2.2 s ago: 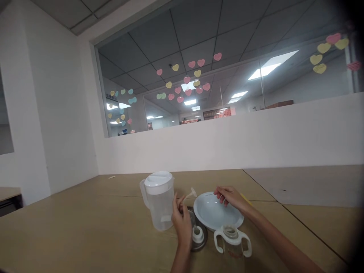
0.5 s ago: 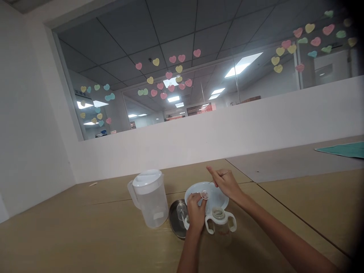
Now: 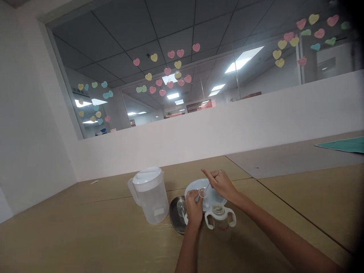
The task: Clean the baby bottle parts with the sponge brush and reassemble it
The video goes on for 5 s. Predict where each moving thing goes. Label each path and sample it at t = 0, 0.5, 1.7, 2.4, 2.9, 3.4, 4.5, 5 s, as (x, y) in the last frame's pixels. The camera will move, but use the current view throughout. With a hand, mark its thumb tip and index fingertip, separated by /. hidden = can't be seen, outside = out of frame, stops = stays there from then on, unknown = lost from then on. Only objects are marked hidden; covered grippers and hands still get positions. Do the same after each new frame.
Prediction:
thin wire straw brush: (207, 187) (205, 186) hidden (206, 181) (209, 175) (211, 180) (212, 185) (207, 192)
right hand: (202, 170)/(214, 186) (200, 173)/(212, 188) (201, 185)/(202, 189) (204, 172)/(209, 178) (213, 160)/(217, 167) (215, 159)/(220, 165) (221, 175)/(221, 175) (202, 192)/(200, 192)

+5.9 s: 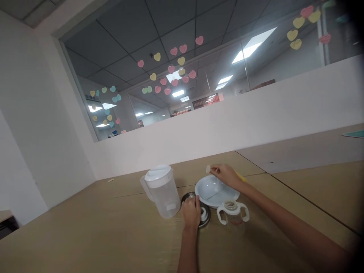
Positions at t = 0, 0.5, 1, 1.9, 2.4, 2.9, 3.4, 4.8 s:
weighted bottle straw: (212, 171) (217, 179) (223, 185) (236, 223) (236, 223) (236, 223) (236, 223) hidden
white bottle collar with nipple: (203, 215) (204, 213) (205, 207) (208, 191) (207, 189) (223, 172) (232, 188) (225, 198)
left hand: (197, 196)/(199, 203) (197, 203)/(199, 205) (192, 197)/(193, 201) (199, 195)/(201, 191) (200, 197)/(202, 194) (205, 198)/(201, 188) (235, 213)/(216, 187) (235, 215)/(220, 190)
right hand: (211, 172)/(210, 174) (213, 178)/(212, 179) (219, 183)/(219, 183) (209, 203)/(198, 184) (205, 194)/(197, 185) (218, 175)/(220, 173) (222, 194)/(219, 187) (225, 203)/(217, 188)

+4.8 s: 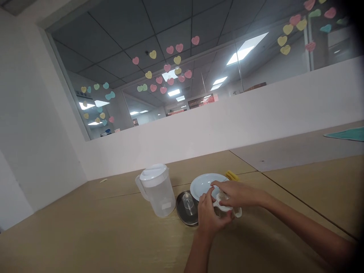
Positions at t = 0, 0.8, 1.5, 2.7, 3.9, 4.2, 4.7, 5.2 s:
white bottle collar with nipple: (219, 195) (221, 198) (222, 198) (224, 201) stops
clear dome bottle cap: (188, 202) (188, 202) (189, 198) (214, 193) (221, 193) stops
left hand: (228, 211)/(213, 188) (224, 214)/(215, 191) (190, 200)/(187, 191) (215, 202)/(207, 187) (222, 202)/(216, 187) (223, 202)/(215, 186) (223, 204)/(212, 185) (229, 211)/(213, 185)
right hand: (219, 200)/(211, 186) (220, 201)/(219, 193) (220, 201)/(219, 192) (232, 195)/(225, 195) (226, 199)/(221, 186) (226, 198)/(221, 185) (226, 199)/(221, 184) (223, 198)/(219, 186)

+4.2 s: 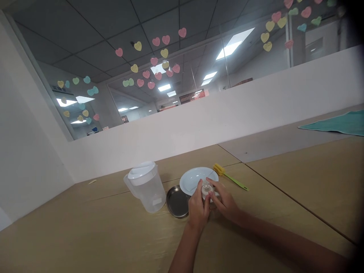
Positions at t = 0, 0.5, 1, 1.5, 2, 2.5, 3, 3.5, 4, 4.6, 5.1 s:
clear dome bottle cap: (207, 187) (207, 188) (208, 187) (210, 187) (213, 174) (211, 179) hidden hidden hidden hidden hidden
left hand: (208, 196)/(201, 181) (209, 197)/(199, 180) (215, 202)/(199, 180) (219, 206)/(200, 181) (218, 206)/(204, 183) (214, 204)/(205, 184) (214, 204)/(206, 186) (211, 206)/(205, 186) (212, 207)/(200, 180) (217, 206)/(199, 180) (216, 205)/(197, 179)
right hand: (211, 192)/(207, 180) (211, 192)/(207, 179) (208, 192)/(205, 181) (209, 192)/(209, 177) (217, 177)/(214, 167) (216, 181)/(209, 172) (212, 183)/(208, 187) (206, 199)/(206, 191) (207, 197)/(202, 185) (210, 198)/(207, 175) (213, 195)/(204, 185)

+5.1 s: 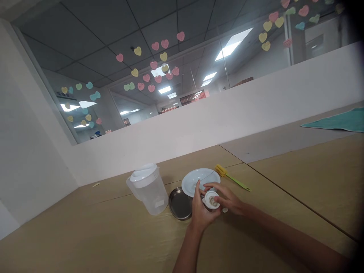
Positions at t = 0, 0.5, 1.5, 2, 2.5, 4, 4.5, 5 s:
white bottle collar with nipple: (212, 199) (210, 200) (202, 178) (199, 180) (200, 179) (197, 184) (190, 188) (190, 189)
left hand: (219, 207)/(198, 180) (217, 206)/(198, 181) (216, 206)/(201, 184) (218, 206)/(202, 184) (204, 198)/(192, 182) (194, 191)/(193, 185) (192, 191)/(185, 181) (193, 192)/(186, 182)
right hand: (215, 196)/(206, 186) (210, 205)/(205, 196) (198, 175)/(204, 180) (197, 177)/(198, 181) (198, 173)/(197, 175) (195, 178)/(200, 184) (186, 190)/(188, 188) unknown

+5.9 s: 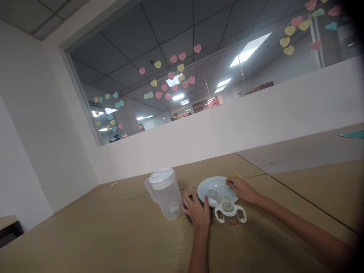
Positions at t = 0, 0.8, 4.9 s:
clear plastic pitcher with white lid: (166, 193) (171, 185) (167, 192)
left hand: (202, 196)/(194, 190) (178, 195)/(158, 194) (224, 199)/(224, 198)
right hand: (228, 183)/(226, 186) (237, 202)/(229, 204) (245, 184)/(241, 188)

